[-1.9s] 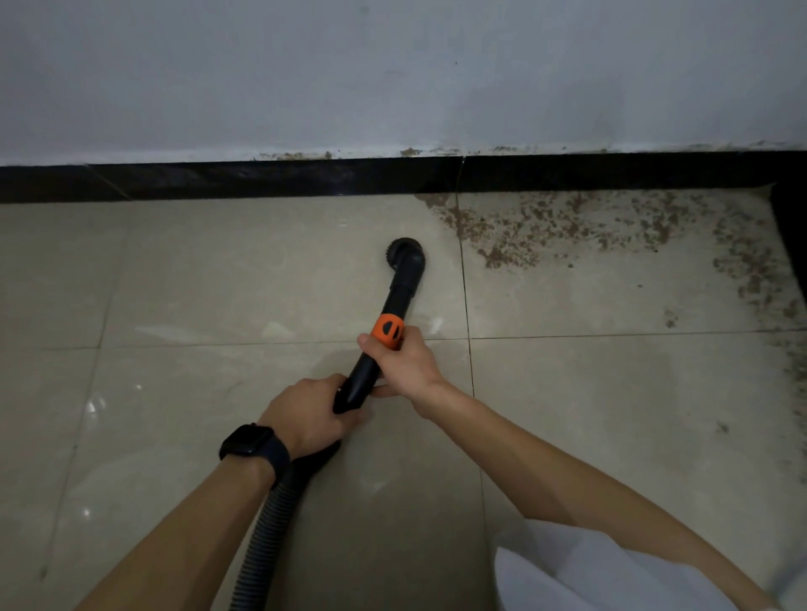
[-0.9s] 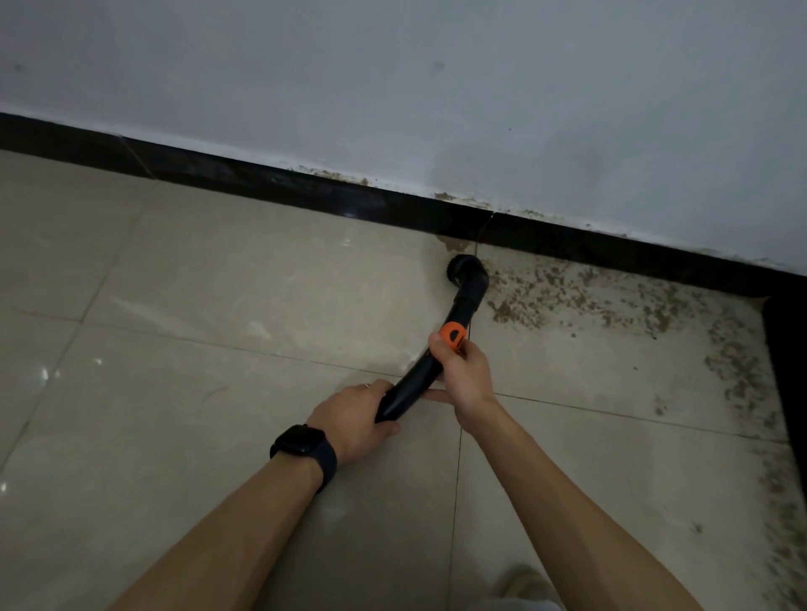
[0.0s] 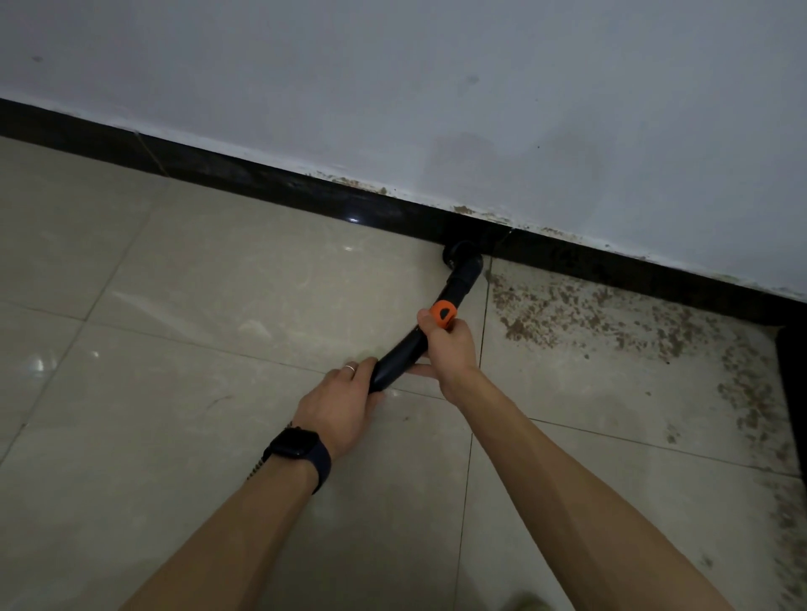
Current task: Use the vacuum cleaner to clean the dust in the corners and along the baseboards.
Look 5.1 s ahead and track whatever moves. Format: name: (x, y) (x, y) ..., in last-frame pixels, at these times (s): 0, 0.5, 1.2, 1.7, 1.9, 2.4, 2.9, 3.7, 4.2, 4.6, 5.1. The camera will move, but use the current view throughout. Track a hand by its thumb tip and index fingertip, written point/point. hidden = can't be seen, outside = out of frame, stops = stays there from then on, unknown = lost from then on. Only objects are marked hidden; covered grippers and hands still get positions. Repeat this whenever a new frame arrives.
black vacuum wand with orange collar and brush nozzle: (443, 314) (428, 314) (476, 323) (464, 360) (473, 384) (490, 416) (490, 364) (472, 316) (473, 363) (463, 433) (520, 463)
left hand: (381, 384)/(375, 354) (363, 383)/(358, 351) (416, 390)/(411, 361) (388, 423)/(390, 390) (391, 442)/(396, 405) (404, 468)/(409, 432) (419, 429)/(421, 394) (413, 386)/(411, 359) (397, 427)/(398, 400) (376, 495)/(384, 457) (433, 520)/(438, 483)
right hand: (420, 315)/(424, 324) (403, 315)/(408, 325) (453, 323)/(455, 334) (435, 358)/(445, 368) (443, 379)/(452, 391) (461, 409)/(468, 418) (462, 362)/(472, 371) (446, 316)/(454, 325) (446, 358)/(455, 369) (433, 423)/(442, 433) (494, 454)/(498, 461)

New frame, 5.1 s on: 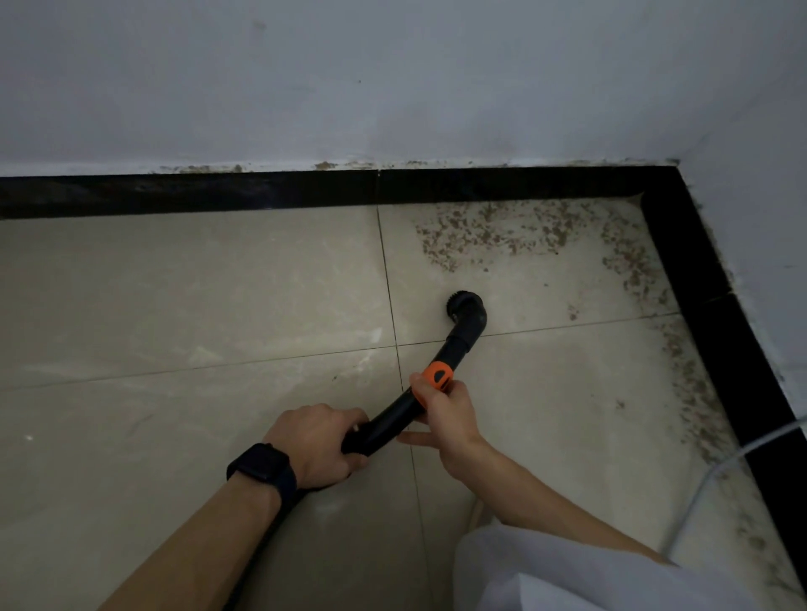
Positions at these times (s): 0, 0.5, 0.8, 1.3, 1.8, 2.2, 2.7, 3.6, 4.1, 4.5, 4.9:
black vacuum wand with orange collar and brush nozzle: (436, 377) (426, 339) (424, 318) (419, 289) (416, 268) (383, 267) (377, 304) (442, 322) (439, 296) (440, 275) (434, 259)
left hand: (370, 451)/(371, 419) (375, 418)/(370, 386) (374, 395)/(369, 366) (373, 364)/(367, 340) (370, 341)/(365, 319) (336, 343)/(333, 324) (321, 379)/(322, 352) (386, 392)/(385, 364) (387, 364)/(387, 340) (388, 341)/(389, 317) (386, 326)/(383, 298)
right hand: (412, 377)/(422, 383) (404, 341)/(409, 345) (400, 320)/(405, 326) (397, 293)/(401, 300) (398, 272)/(398, 279) (364, 270)/(367, 277) (355, 305)/(364, 314) (421, 323)/(421, 330) (421, 296)/(421, 306) (421, 277)/(421, 288) (417, 261)/(420, 272)

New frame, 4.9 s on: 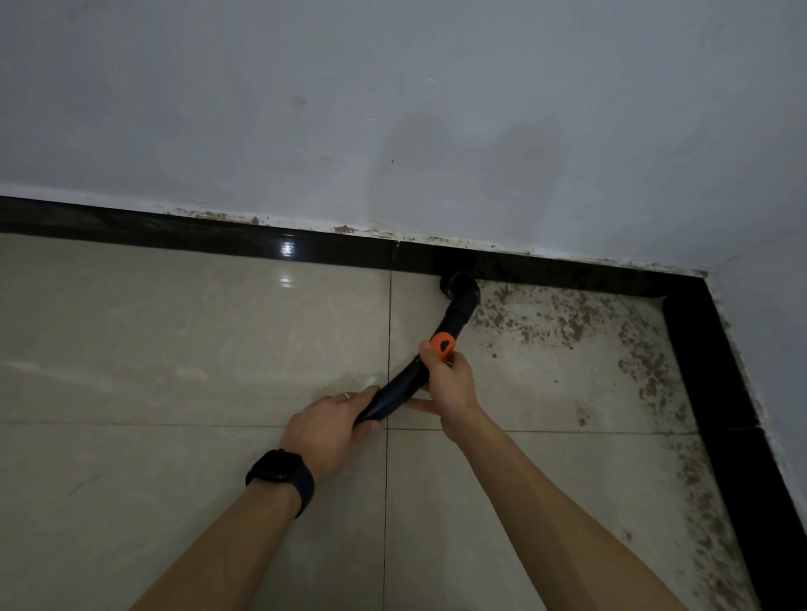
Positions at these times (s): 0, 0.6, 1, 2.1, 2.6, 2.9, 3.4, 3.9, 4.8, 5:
black vacuum wand with orange collar and brush nozzle: (441, 345) (434, 390) (466, 437) (464, 403) (466, 358) (463, 347) (432, 351) (466, 419) (486, 379) (488, 372)
left hand: (378, 413)/(381, 378) (350, 451)/(364, 420) (377, 483)/(395, 448) (391, 462)/(402, 423) (397, 420)/(402, 382) (396, 408)/(400, 371) (358, 417)/(365, 380) (374, 466)/(392, 434) (416, 440)/(425, 406) (419, 434)/(428, 400)
right hand: (423, 344)/(424, 354) (409, 388)/(409, 398) (444, 430)/(441, 436) (445, 395)/(443, 403) (446, 356)/(445, 364) (444, 345)/(442, 354) (409, 349)/(411, 359) (443, 412)/(439, 419) (467, 374)/(463, 380) (468, 368)/(465, 375)

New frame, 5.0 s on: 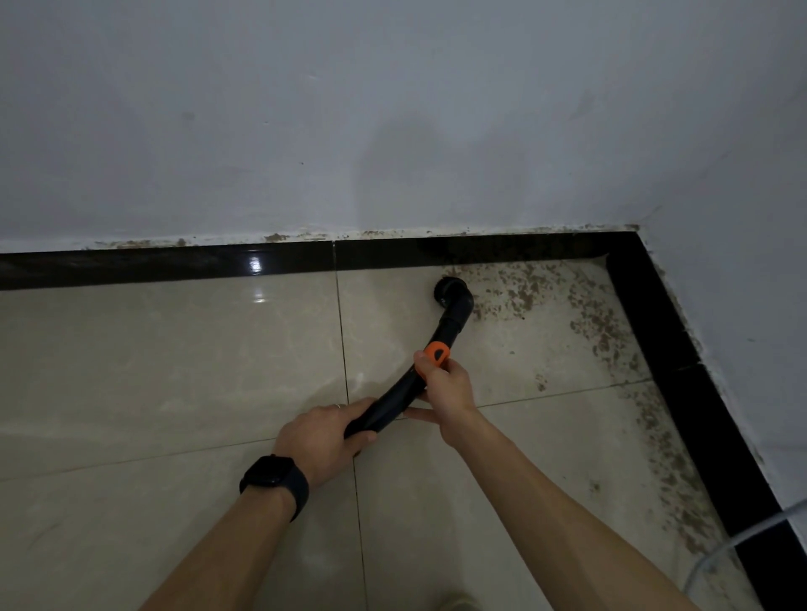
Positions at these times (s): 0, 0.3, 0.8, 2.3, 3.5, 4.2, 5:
black vacuum wand with orange collar and brush nozzle: (436, 354) (437, 345) (435, 324) (621, 416) (457, 378) (455, 347) (451, 326)
left hand: (375, 426)/(381, 392) (377, 414)/(382, 380) (380, 394)/(382, 362) (537, 526)/(488, 480) (425, 439)/(411, 415) (419, 401)/(411, 389) (421, 370)/(409, 351)
right hand: (416, 354)/(417, 361) (418, 345)/(419, 354) (414, 326)/(418, 334) (574, 401)/(580, 420) (442, 369)/(443, 374) (440, 340)/(440, 345) (436, 322)/(434, 323)

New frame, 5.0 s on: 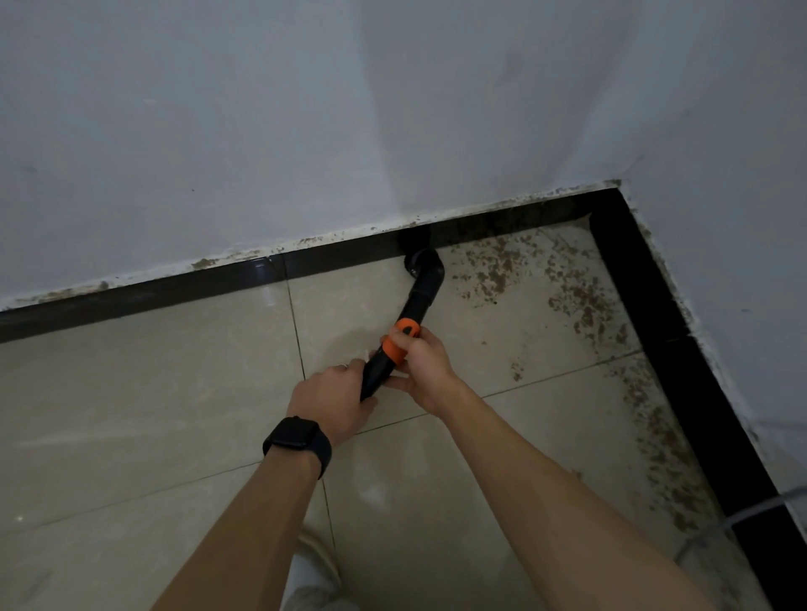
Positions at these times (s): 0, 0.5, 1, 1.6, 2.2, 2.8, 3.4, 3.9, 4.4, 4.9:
black vacuum wand with orange collar and brush nozzle: (405, 334) (441, 421) (482, 480) (462, 437) (434, 457) (468, 405) (442, 388) (442, 388) (436, 356) (427, 320)
left hand: (375, 388)/(363, 366) (395, 488)/(386, 446) (423, 538)/(417, 491) (403, 496)/(403, 462) (380, 533)/(383, 481) (424, 462)/(413, 424) (395, 456)/(383, 429) (391, 461)/(381, 430) (397, 425)/(387, 398) (391, 378)/(384, 359)
right hand: (388, 332)/(388, 331) (421, 418)/(428, 409) (465, 465)/(481, 459) (440, 425)/(459, 423) (429, 429)/(439, 439) (470, 373)/(475, 381) (437, 360)/(443, 372) (425, 387)/(432, 386) (422, 358)/(432, 353) (413, 324)/(433, 323)

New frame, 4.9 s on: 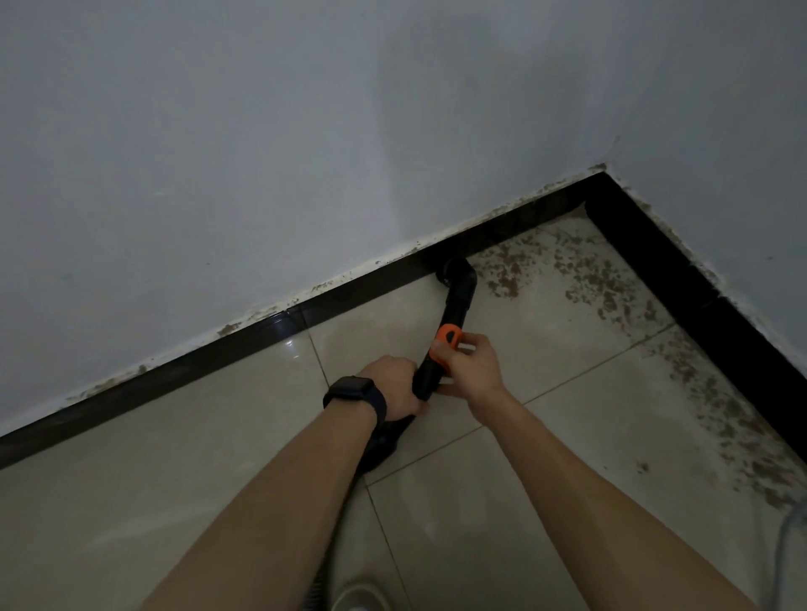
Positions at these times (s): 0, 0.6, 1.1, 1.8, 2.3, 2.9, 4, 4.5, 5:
black vacuum wand with orange collar and brush nozzle: (448, 338) (453, 372) (454, 349) (490, 387) (484, 369) (469, 345) (425, 352) (493, 366) (491, 347)
left hand: (425, 403)/(415, 385) (424, 433)/(414, 393) (430, 408)/(417, 364) (433, 441)/(439, 397) (436, 429)/(438, 387) (428, 413)/(425, 384) (393, 426)/(383, 406) (445, 429)/(439, 404) (445, 411)/(441, 387)
right hand: (435, 344)/(454, 340) (438, 378)/(463, 357) (439, 342)/(459, 334) (477, 375)/(485, 371) (471, 359)/(479, 350) (457, 337)/(468, 328) (405, 345)/(417, 335) (477, 356)/(490, 348) (475, 338)/(486, 331)

